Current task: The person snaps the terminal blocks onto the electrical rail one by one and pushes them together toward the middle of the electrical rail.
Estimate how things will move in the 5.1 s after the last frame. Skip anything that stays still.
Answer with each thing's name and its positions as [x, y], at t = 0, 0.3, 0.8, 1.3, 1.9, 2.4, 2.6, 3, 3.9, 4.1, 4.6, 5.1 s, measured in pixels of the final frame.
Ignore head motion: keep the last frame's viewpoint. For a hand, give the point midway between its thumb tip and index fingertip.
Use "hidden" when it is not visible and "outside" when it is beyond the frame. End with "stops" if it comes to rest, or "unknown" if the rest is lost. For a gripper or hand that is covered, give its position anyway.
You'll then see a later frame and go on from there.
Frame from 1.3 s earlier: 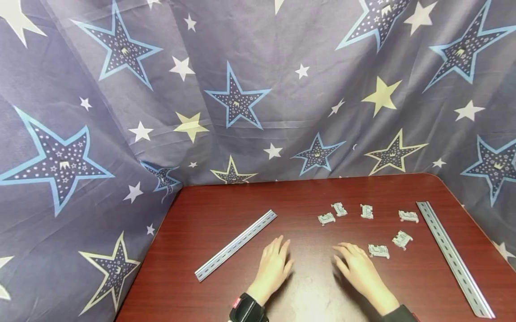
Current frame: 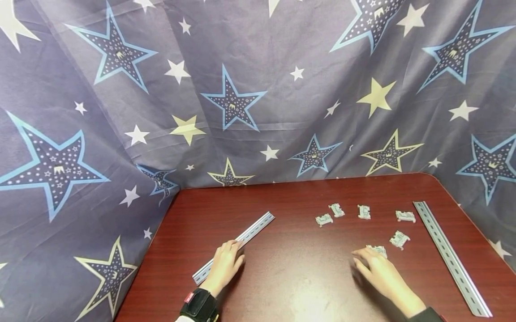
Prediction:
short silver DIN rail: [235, 245] [235, 245] [234, 246] [234, 247] [238, 246] [253, 246] [263, 246] [277, 247] [292, 252] stops
left hand: [234, 247] [225, 247] [220, 249] [221, 252] [223, 252] [235, 250] [244, 250] [256, 249] [271, 252] [270, 252] [266, 253] [253, 254]
right hand: [342, 255] [343, 255] [346, 257] [348, 257] [349, 258] [350, 258] [350, 257] [348, 255] [344, 253] [341, 253] [329, 249] [317, 246]

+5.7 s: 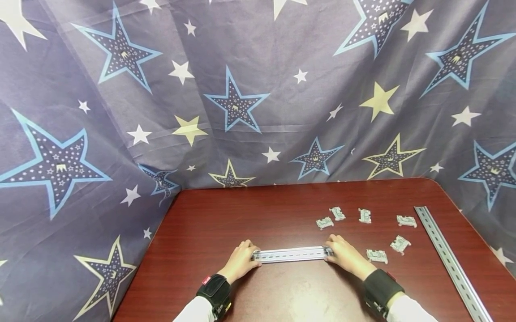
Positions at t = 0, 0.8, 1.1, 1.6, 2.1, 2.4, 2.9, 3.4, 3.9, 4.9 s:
short silver DIN rail: [295, 255] [308, 249] [311, 248] stops
left hand: [251, 256] [262, 250] stops
right hand: [314, 252] [325, 247] [328, 246] [329, 245] [327, 241] [322, 231] [316, 222] [312, 223] stops

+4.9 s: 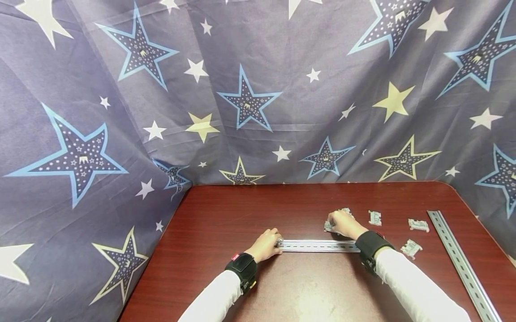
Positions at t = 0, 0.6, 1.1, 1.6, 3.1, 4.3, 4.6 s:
gray terminal block: [331, 225] [329, 226] [324, 226] [311, 229] [299, 245] [295, 245] [294, 245]
right hand: [320, 225] [318, 223] [314, 222] [303, 225] [290, 242] [284, 239] [284, 236]

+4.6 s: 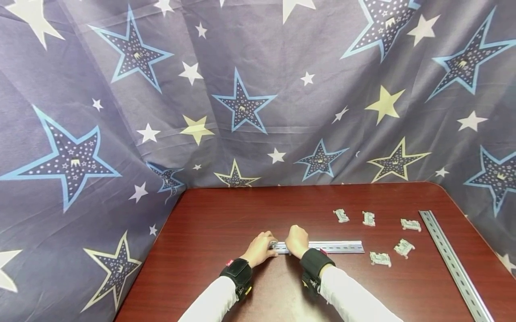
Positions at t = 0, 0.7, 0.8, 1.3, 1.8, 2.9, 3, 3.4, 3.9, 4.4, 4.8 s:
right hand: [280, 238] [281, 235] [281, 237] [280, 234] [303, 227] [329, 210] [328, 209] [331, 210] [327, 212] stops

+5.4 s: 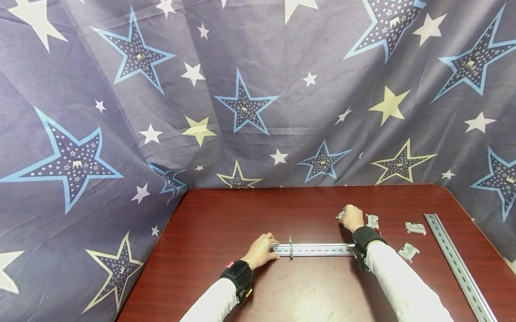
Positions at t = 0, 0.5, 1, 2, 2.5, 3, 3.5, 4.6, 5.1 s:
gray terminal block: [342, 216] [342, 217] [341, 219] [332, 223] [325, 228] [318, 234] [312, 240] [306, 248] [304, 249]
right hand: [331, 216] [332, 217] [331, 217] [323, 219] [317, 224] [310, 228] [305, 234] [298, 243] [296, 244]

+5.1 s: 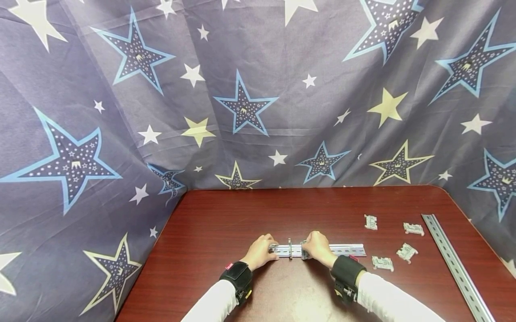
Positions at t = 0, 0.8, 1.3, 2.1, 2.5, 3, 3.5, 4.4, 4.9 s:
right hand: [296, 245] [295, 244] [292, 242] [291, 238] [290, 238] [290, 239] [292, 235] [322, 217] [338, 211]

